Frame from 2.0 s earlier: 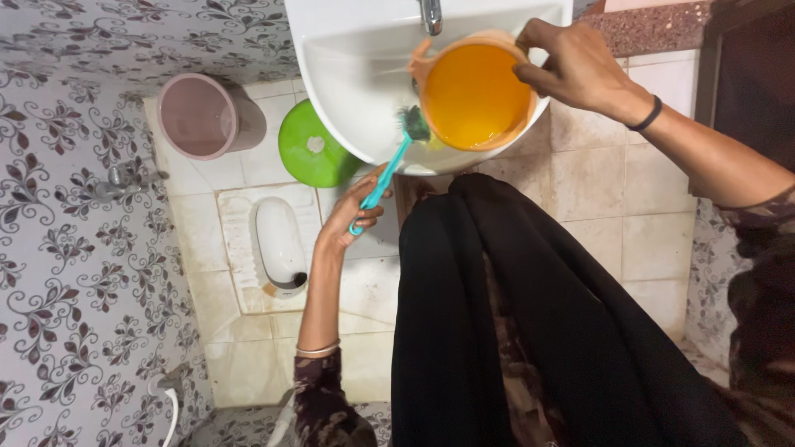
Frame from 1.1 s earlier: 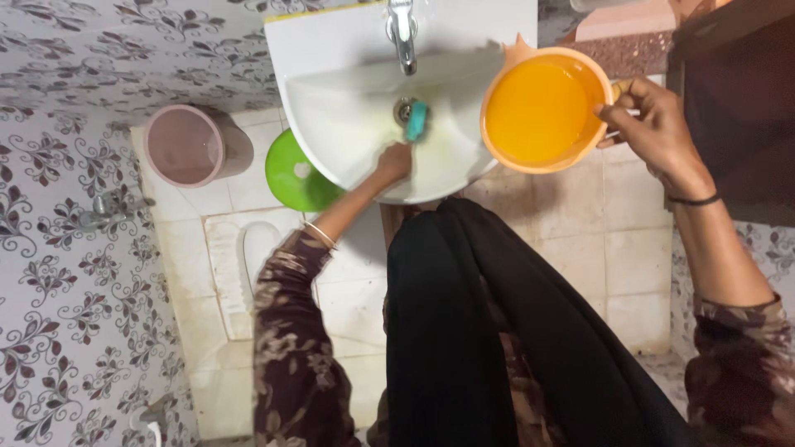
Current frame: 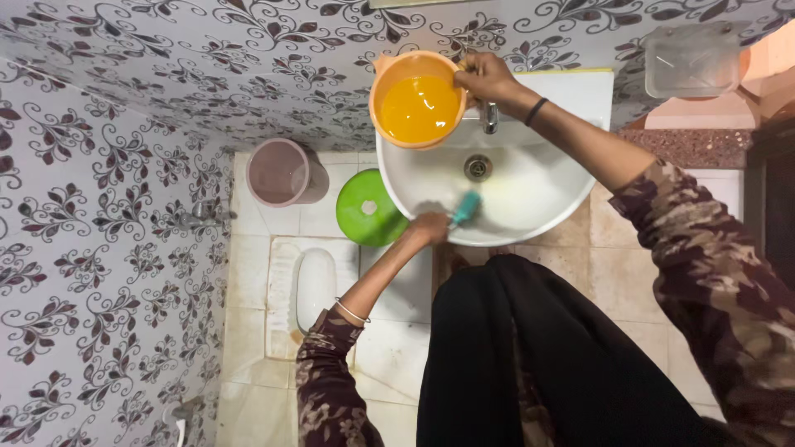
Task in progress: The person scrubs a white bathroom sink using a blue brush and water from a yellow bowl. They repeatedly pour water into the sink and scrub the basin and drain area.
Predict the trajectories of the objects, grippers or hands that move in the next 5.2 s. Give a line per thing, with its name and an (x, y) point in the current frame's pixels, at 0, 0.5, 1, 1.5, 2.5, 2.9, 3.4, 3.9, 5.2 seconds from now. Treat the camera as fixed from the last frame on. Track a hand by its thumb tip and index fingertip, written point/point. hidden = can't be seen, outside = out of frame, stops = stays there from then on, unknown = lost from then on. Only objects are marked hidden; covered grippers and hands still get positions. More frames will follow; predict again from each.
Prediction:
orange plastic mug: (417, 98) (419, 85) (427, 83) (407, 91) stops
turquoise scrub brush: (461, 215) (429, 199) (429, 196) (498, 212) (494, 171) (485, 195) (462, 158) (442, 158) (485, 175)
left hand: (436, 226)/(437, 223) (416, 225)/(418, 222) (411, 214)/(414, 212) (474, 229)/(476, 228) (518, 211)/(510, 204) (521, 242)/(511, 222) (489, 230)/(482, 212) (472, 205)/(469, 189) (489, 198)/(496, 186)
right hand: (455, 76)/(454, 79) (446, 57)/(449, 61) (469, 45)/(481, 37) (522, 180)/(519, 168) (490, 188)/(492, 192) (511, 203)/(512, 201) (486, 180)/(480, 174) (459, 176)/(451, 163) (503, 195)/(507, 190)

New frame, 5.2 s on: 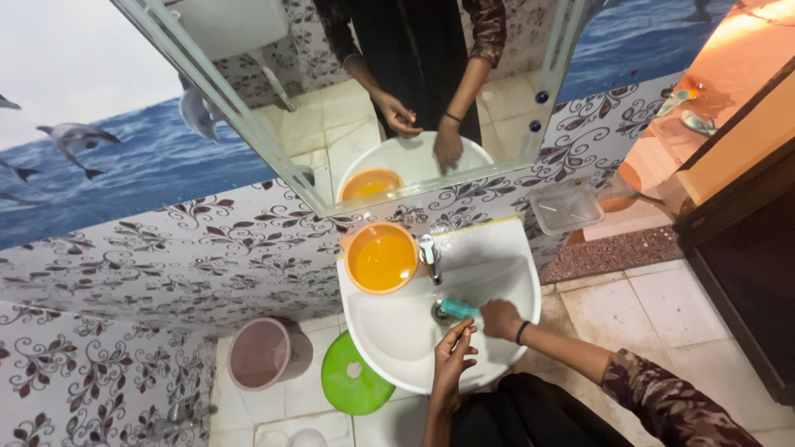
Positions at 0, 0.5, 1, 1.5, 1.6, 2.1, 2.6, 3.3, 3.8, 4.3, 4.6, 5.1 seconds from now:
turquoise scrub brush: (467, 312) (437, 352) (478, 346) (486, 323) (490, 297) (496, 329) (486, 354) (500, 295) (465, 316) (493, 294) (443, 309) (480, 326)
left hand: (469, 330)/(472, 319) (466, 343)/(470, 331) (469, 340)/(472, 328) (465, 340)/(468, 330) (463, 340)/(466, 329) (458, 338)/(462, 326) (458, 337)/(461, 326) (453, 344)/(456, 333) stops
right hand: (488, 326)/(490, 321) (484, 345)/(483, 347) (507, 340)/(499, 341) (509, 327)/(507, 323) (508, 317)/(514, 313) (517, 327)/(517, 319) (508, 335)/(508, 331) (516, 304)/(518, 299) (483, 336)/(483, 329) (515, 307)/(518, 305) (472, 321)/(470, 316) (504, 336)/(504, 329)

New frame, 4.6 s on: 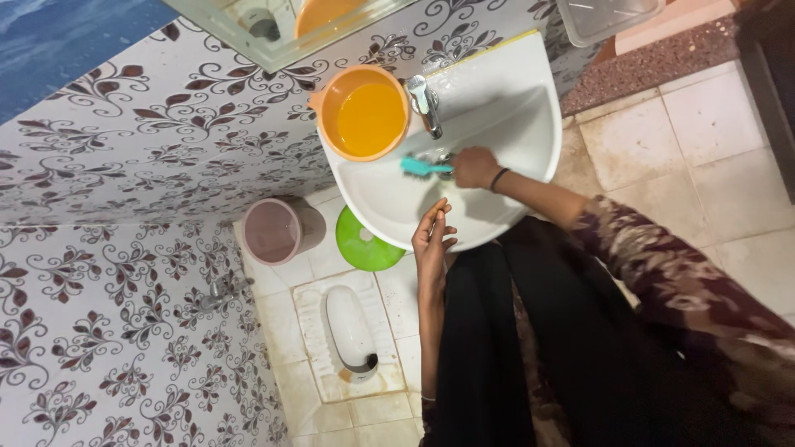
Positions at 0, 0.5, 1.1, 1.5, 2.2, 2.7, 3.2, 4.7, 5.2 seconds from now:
turquoise scrub brush: (430, 168) (471, 181) (456, 200) (409, 197) (482, 169) (505, 138) (512, 136) (478, 151) (471, 150)
left hand: (441, 214)/(445, 200) (442, 214)/(445, 202) (440, 218)/(442, 206) (439, 216)/(443, 202) (440, 225)/(444, 212) (444, 229)/(446, 217) (447, 228)/(450, 216) (429, 229)/(431, 217) (427, 228)/(429, 217)
right hand: (462, 177)/(460, 172) (497, 190)/(498, 181) (486, 196)/(479, 195) (441, 207)/(431, 195) (505, 172)/(505, 167) (520, 150)/(524, 145) (542, 144)/(541, 136) (504, 164)/(503, 162) (495, 158)/(500, 151)

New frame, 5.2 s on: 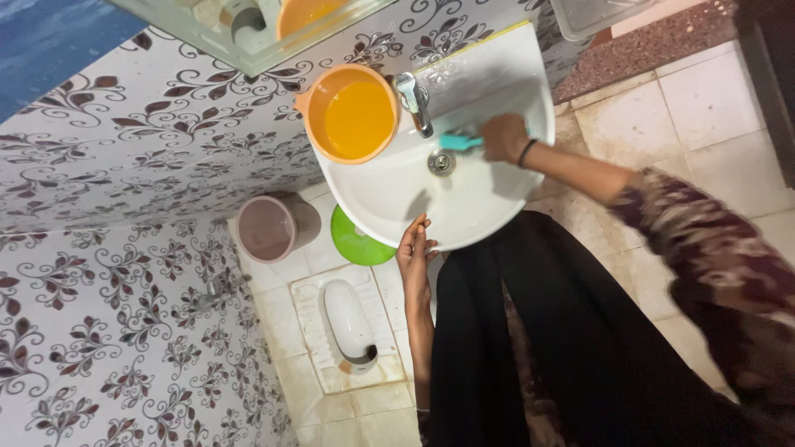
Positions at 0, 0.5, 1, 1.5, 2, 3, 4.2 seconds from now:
turquoise scrub brush: (467, 143) (391, 180) (431, 204) (457, 185) (468, 155) (483, 189) (483, 142)
right hand: (493, 151)/(498, 143) (427, 191)/(417, 184) (468, 201)/(465, 198) (486, 185)/(485, 184) (498, 169)/(501, 165) (496, 188)/(502, 174) (502, 152)/(503, 149)

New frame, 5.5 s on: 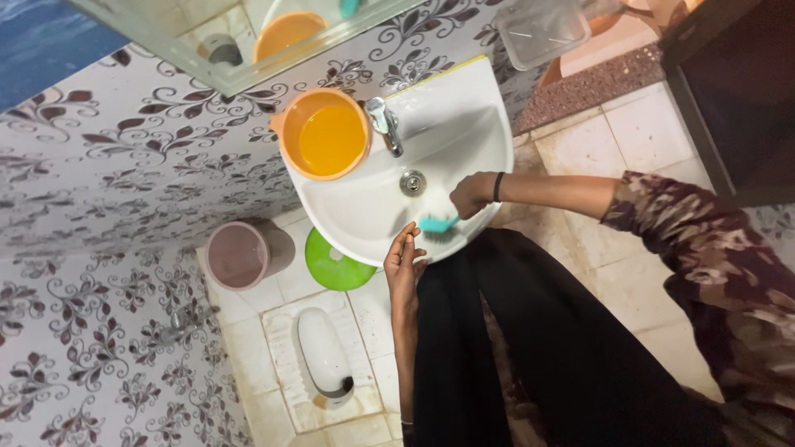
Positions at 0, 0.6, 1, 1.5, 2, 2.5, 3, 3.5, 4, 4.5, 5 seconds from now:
turquoise scrub brush: (445, 223) (433, 214) (462, 207) (464, 201) (483, 190) (386, 177) (397, 198) (463, 158) (391, 177) (393, 182) (400, 187)
left hand: (410, 235)/(414, 223) (402, 246)/(403, 233) (458, 214)/(476, 220) (474, 210)/(477, 201) (476, 215)/(474, 208) (397, 203)/(395, 201) (413, 219)/(410, 216) (480, 170)/(480, 172) (403, 204)/(401, 199) (412, 218)/(407, 209) (404, 212)/(394, 207)
right hand: (465, 208)/(476, 203) (460, 206)/(462, 203) (479, 215)/(467, 220) (488, 232)/(476, 221) (546, 223)/(530, 222) (582, 194)/(563, 195) (594, 174)/(574, 174) (592, 170)/(573, 169) stops

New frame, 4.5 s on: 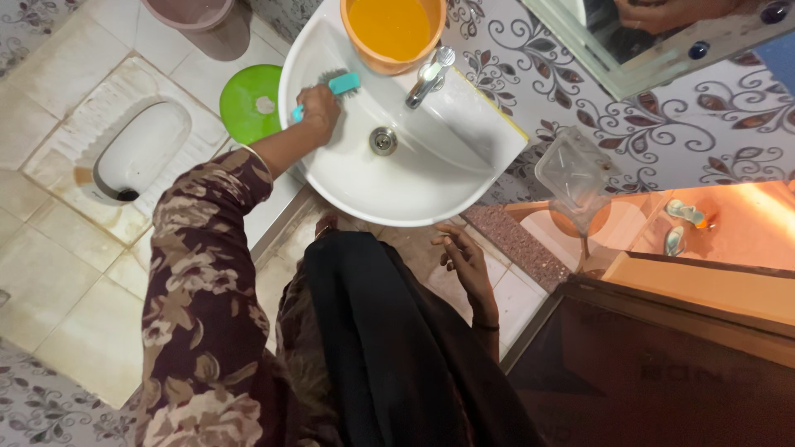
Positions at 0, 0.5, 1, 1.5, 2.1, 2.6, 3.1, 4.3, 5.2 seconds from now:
turquoise scrub brush: (334, 88) (334, 99) (352, 120) (347, 124) (348, 102) (370, 150) (420, 155) (427, 167) (328, 130)
left hand: (311, 129)/(317, 119) (311, 116)/(311, 104) (339, 136)/(335, 134) (333, 146)/(333, 145) (340, 128)/(337, 122) (356, 154)/(355, 152) (400, 172)/(408, 164) (393, 175)/(417, 161) (322, 133)/(314, 126)
right hand: (446, 240)/(439, 226) (447, 240)/(440, 226) (439, 241)/(433, 227) (444, 242)/(438, 230) (439, 247)/(434, 232) (441, 247)/(436, 234) (428, 253)/(424, 240) (423, 249)/(420, 236) (429, 250)/(426, 238)

